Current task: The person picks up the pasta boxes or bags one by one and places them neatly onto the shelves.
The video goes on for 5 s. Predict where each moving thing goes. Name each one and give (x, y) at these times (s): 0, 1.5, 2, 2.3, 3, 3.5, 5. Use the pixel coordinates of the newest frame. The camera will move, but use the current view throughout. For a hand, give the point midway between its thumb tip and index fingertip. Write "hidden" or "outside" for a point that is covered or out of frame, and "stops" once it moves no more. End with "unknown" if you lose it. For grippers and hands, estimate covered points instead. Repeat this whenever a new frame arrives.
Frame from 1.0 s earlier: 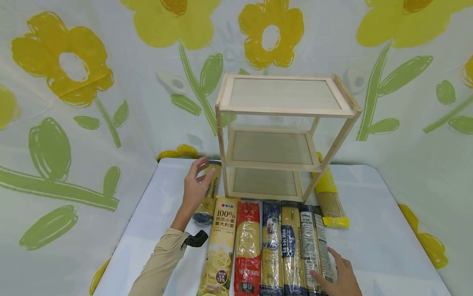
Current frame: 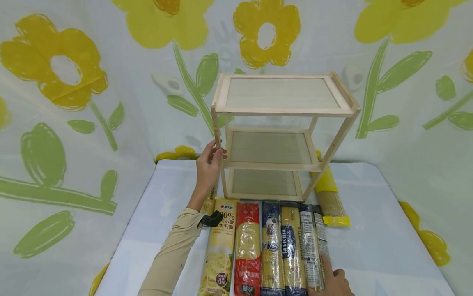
dark blue spaghetti bag with white text panel: hidden (334, 237) (359, 222) (369, 208) (382, 164) (392, 135) (341, 80)

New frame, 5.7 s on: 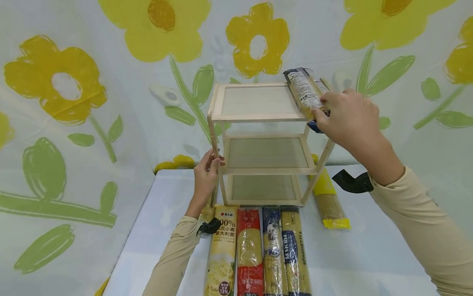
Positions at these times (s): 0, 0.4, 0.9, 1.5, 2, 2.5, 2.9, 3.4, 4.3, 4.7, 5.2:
right hand: (319, 106) (317, 110) (314, 109) (329, 117) (350, 131) (355, 145) (354, 156) (351, 168) (343, 188) (337, 194) (332, 199)

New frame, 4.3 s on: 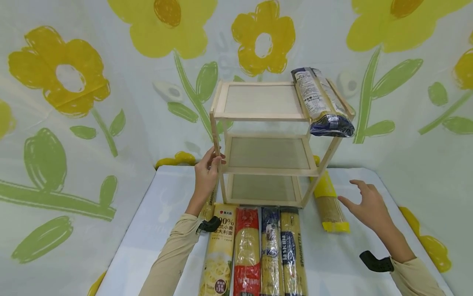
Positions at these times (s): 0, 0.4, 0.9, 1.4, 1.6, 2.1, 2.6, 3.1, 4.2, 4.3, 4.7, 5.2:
yellow and clear spaghetti bag: (328, 197) (328, 197) (328, 197) (326, 196) (326, 196) (326, 195) (328, 194) (333, 193) (361, 169) (365, 166) (376, 150) (381, 122)
right hand: (345, 192) (339, 197) (333, 202) (326, 210) (325, 210) (325, 209) (331, 207) (340, 206) (370, 179) (373, 176) (384, 157) (395, 131)

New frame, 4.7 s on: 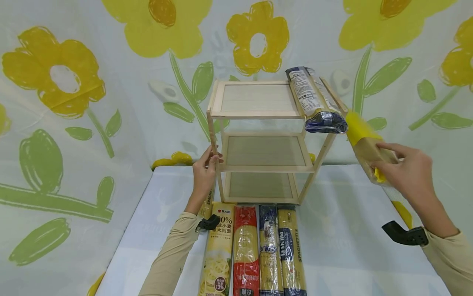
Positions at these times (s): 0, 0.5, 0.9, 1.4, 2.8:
yellow and clear spaghetti bag: (368, 145) (373, 118) (373, 104) (369, 83) (297, 78)
right hand: (376, 152) (386, 127) (389, 111) (384, 86) (305, 69)

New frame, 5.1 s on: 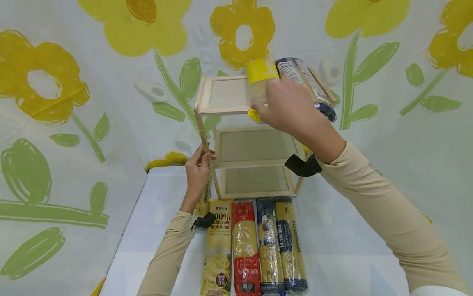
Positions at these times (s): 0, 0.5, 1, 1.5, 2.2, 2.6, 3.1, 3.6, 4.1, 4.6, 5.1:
right hand: (262, 104) (268, 106) (282, 130) (292, 150) (301, 188) (300, 204) (298, 217) (292, 234) (286, 249) (285, 246) (290, 244)

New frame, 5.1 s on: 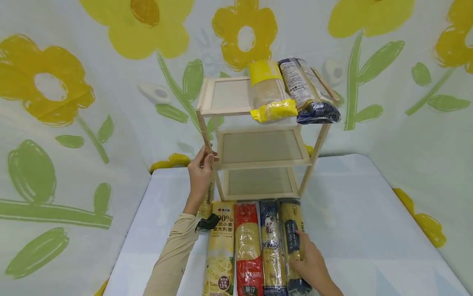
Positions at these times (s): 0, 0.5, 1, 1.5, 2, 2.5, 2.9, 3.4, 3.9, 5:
La Sicilia spaghetti bag: (294, 243) (315, 240) (337, 215) (356, 186) (367, 163) (381, 136) (381, 112) (356, 89) (325, 85) (253, 83)
right hand: (293, 247) (313, 242) (336, 216) (357, 188) (370, 163) (384, 135) (383, 108) (362, 84) (329, 79) (253, 73)

